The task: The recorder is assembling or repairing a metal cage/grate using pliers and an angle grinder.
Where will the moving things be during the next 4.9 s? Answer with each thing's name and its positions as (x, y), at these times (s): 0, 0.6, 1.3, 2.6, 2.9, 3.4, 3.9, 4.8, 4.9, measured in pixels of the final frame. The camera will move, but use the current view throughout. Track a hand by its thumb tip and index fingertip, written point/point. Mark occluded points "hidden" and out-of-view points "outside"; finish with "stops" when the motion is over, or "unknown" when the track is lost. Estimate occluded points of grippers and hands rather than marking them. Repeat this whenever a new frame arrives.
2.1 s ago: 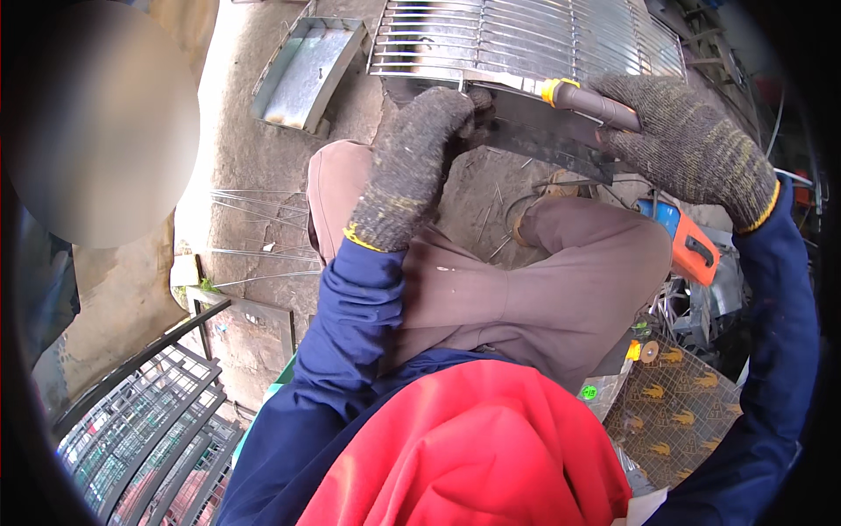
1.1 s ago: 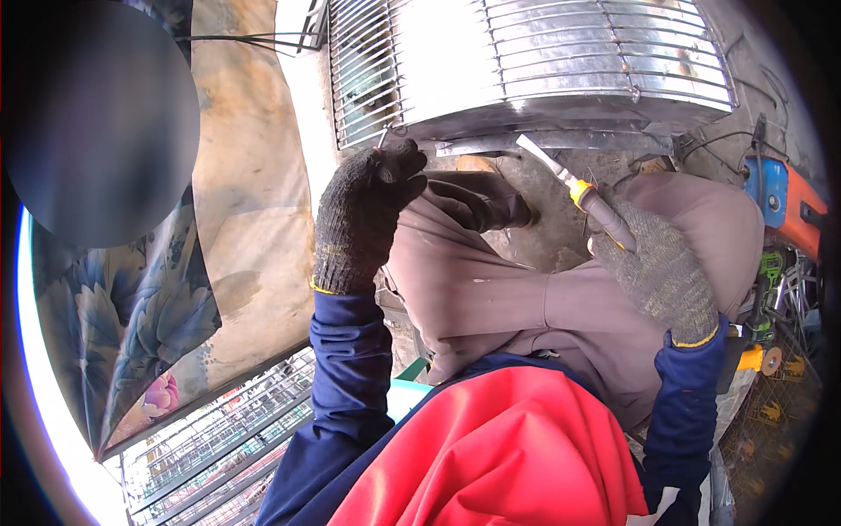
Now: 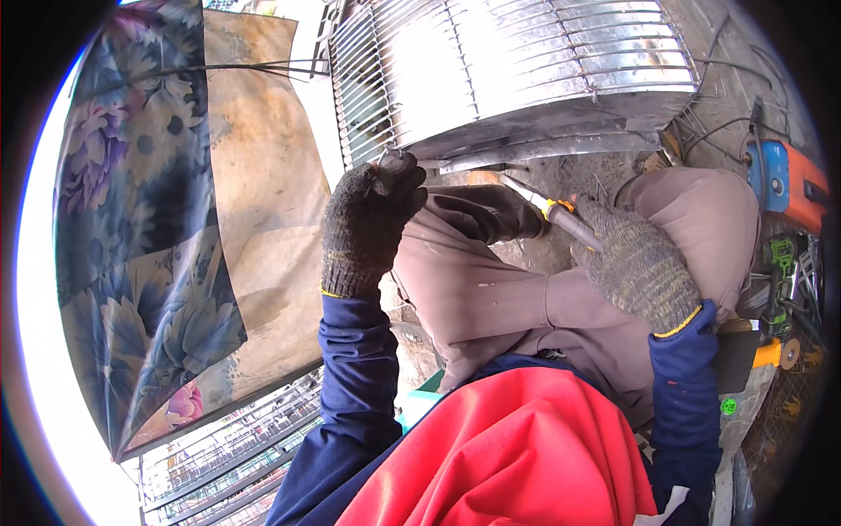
yellow and black pliers: (552, 209) (550, 211) (551, 211) (508, 140) (479, 124) (454, 116) (461, 111) (474, 94) (464, 98)
short metal wire piece: (385, 153) (382, 159) (386, 161) (429, 134) (428, 136) (415, 142) (421, 143) (423, 140) (429, 132)
left hand: (356, 173)/(388, 172) (360, 177)/(387, 182) (371, 177)/(402, 167) (426, 152)/(440, 146) (439, 164)/(444, 150) (419, 163)/(431, 156) (428, 171)/(437, 155) (436, 168)/(444, 163) (448, 159)/(457, 147)
right hand: (579, 253)/(579, 199) (582, 253)/(581, 204) (579, 257)/(580, 205) (554, 180)/(532, 142) (514, 158)/(513, 115) (512, 141)/(490, 106) (518, 140)/(500, 107) (508, 106)/(497, 64) (481, 111)/(484, 70)

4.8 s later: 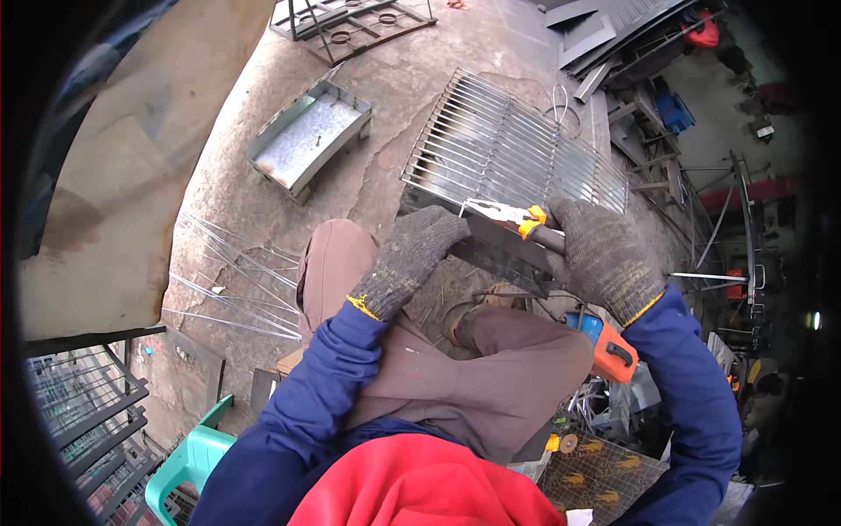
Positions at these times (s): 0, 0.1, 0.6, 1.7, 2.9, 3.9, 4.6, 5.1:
yellow and black pliers: (530, 222) (529, 222) (529, 223) (531, 222) (543, 425) hidden hidden hidden
short metal wire piece: (463, 210) (464, 207) (465, 215) (462, 219) (471, 216) (466, 205) (463, 211) (445, 209)
left hand: (459, 238)/(458, 237) (467, 238)/(470, 232) (465, 250)/(482, 238) (475, 243)/(477, 243) (444, 235)/(430, 242) (440, 213)/(438, 184) (433, 209)/(425, 199) (413, 220)/(404, 217)
right hand: (552, 249)/(559, 224) (543, 242)/(556, 223) (545, 253)/(552, 234) (557, 255)/(554, 232) (521, 447)/(524, 439) (506, 437)/(519, 427) stops

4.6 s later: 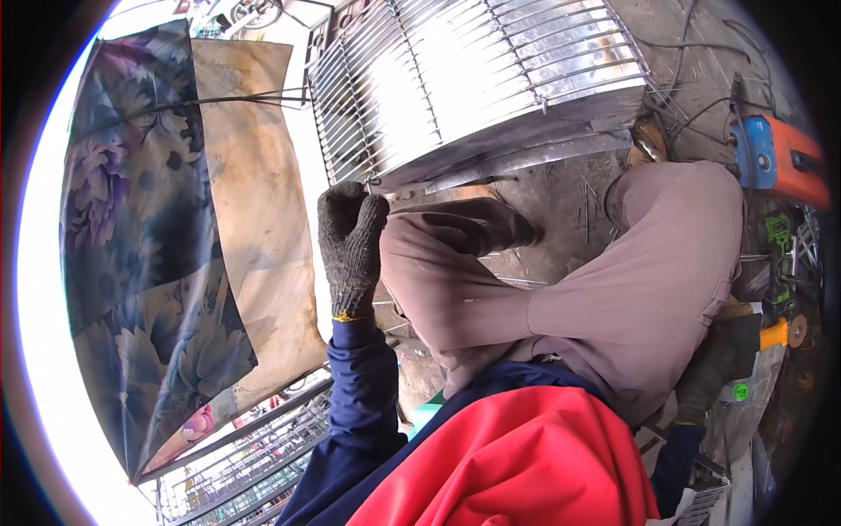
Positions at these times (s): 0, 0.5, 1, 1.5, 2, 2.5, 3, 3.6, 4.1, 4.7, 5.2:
short metal wire piece: (368, 188) (371, 192) (345, 181) (340, 194) (347, 202) (352, 192) (377, 204) (377, 204) (377, 204) (408, 176) (385, 179)
yellow angle grinder: (773, 335) (773, 335) (773, 335) (773, 335) (773, 329) hidden hidden (637, 363) (567, 321) (608, 140) (479, 77)
left hand: (371, 196)/(364, 192) (375, 211)/(382, 207) (363, 208)/(360, 186) (364, 228)/(360, 201) (362, 238)/(358, 222) (369, 226)/(376, 207) (399, 262)/(409, 262) (633, 397)/(634, 313) (617, 352)/(632, 303) (427, 198)/(424, 190) (419, 207)/(398, 192)
right hand: (703, 342)/(721, 326) (702, 343)/(721, 326) (690, 346)/(716, 331) (757, 348)/(752, 359) (767, 321)/(765, 334) unknown

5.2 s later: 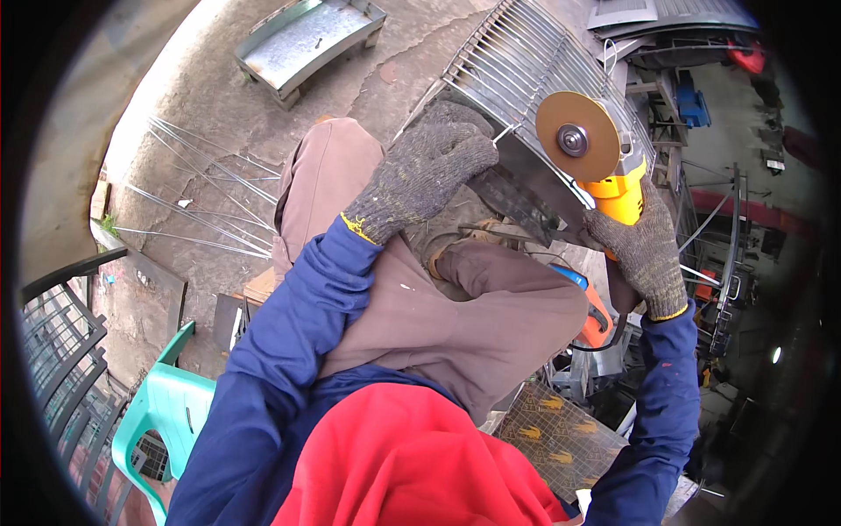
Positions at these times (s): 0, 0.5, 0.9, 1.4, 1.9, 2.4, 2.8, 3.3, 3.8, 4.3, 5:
short metal wire piece: (502, 134) (504, 140) (502, 141) (501, 143) (501, 144) (500, 144) (497, 145) (498, 144) (498, 143) (497, 145) (498, 164)
yellow angle grinder: (615, 197) (607, 184) (607, 181) (606, 180) (607, 176) (607, 177) (605, 175) (603, 174) (606, 178) (605, 181) (634, 197)
left hand: (465, 169)/(492, 152) (480, 184)/(494, 169) (485, 175)/(476, 172) (485, 173)/(475, 173) (482, 175)/(476, 170) (462, 180)/(480, 156) (464, 180)/(486, 159) (464, 183)/(489, 163) (456, 185)/(484, 160) (463, 185)/(488, 166) (463, 193)/(486, 174)
right hand: (591, 219)/(611, 181) (580, 208)/(598, 169) (581, 207)/(602, 164) (582, 208)/(604, 161) (587, 207)/(601, 158) (589, 207)/(605, 161) (585, 205)/(602, 159) (582, 204)/(600, 156) (580, 207)/(603, 164) (579, 208)/(602, 168) (608, 215)/(617, 179)

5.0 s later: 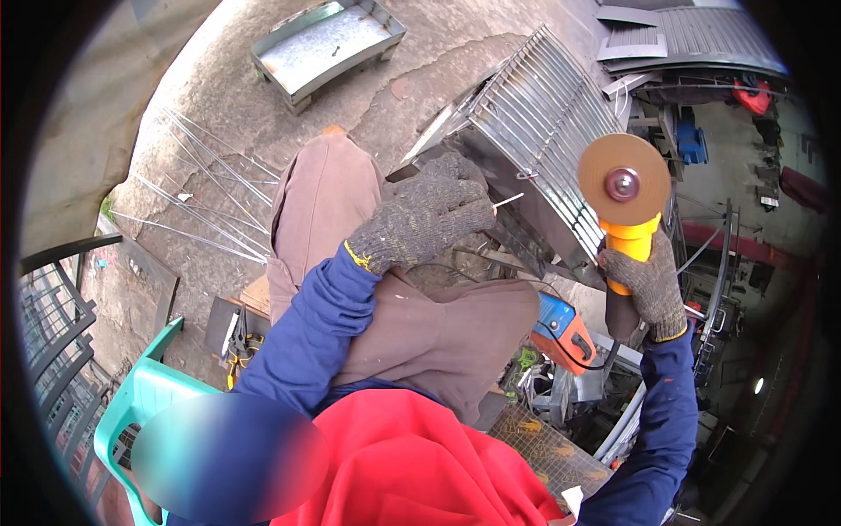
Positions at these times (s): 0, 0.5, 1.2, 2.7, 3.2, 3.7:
short metal wire piece: (507, 201) (498, 228) hidden hidden hidden hidden
yellow angle grinder: (629, 239) (679, 302) (581, 377) (557, 372) (551, 383) (567, 377)
left hand: (470, 226)/(495, 210) (474, 247)/(477, 236) (460, 243)/(444, 224) (469, 354)/(467, 322) (499, 180)/(518, 125) (230, 348)/(197, 336)
right hand: (604, 256)/(616, 221) (672, 304)/(671, 280) (569, 382)/(576, 365) (538, 381)/(546, 361) (544, 391)/(549, 367) (570, 381)/(567, 358)

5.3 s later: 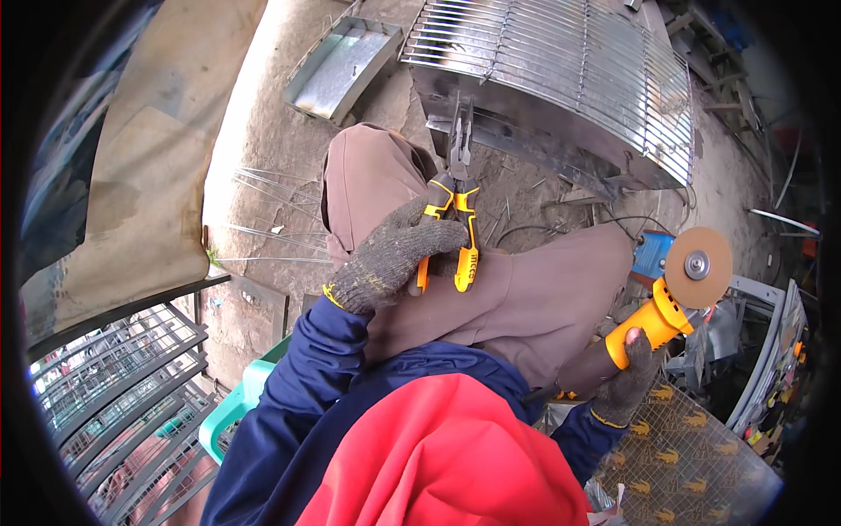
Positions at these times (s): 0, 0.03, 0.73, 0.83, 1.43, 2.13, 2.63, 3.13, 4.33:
yellow angle grinder: (649, 325) (649, 325) (647, 322) (646, 321) (643, 320) (632, 202) (620, 161) (625, 156) (624, 148)
yellow and black pliers: (456, 197) (457, 197) (462, 181) (462, 181) (472, 185) (494, 187) (510, 195) stops
left hand: (453, 233)/(458, 218) (456, 232)/(461, 217) (461, 207)/(469, 206) (463, 205)/(468, 209) (471, 209)/(481, 211) (496, 217)/(511, 211) (511, 218)/(522, 206) (516, 223)/(529, 211) (519, 215)/(522, 215)
right hand: (631, 337)/(646, 309) (631, 336)/(645, 308) (631, 333)/(648, 306) (632, 333)/(646, 306) (626, 326)/(648, 300) (612, 230)/(650, 153) (602, 192)/(625, 102) (610, 183)/(627, 106) (606, 183)/(629, 88)

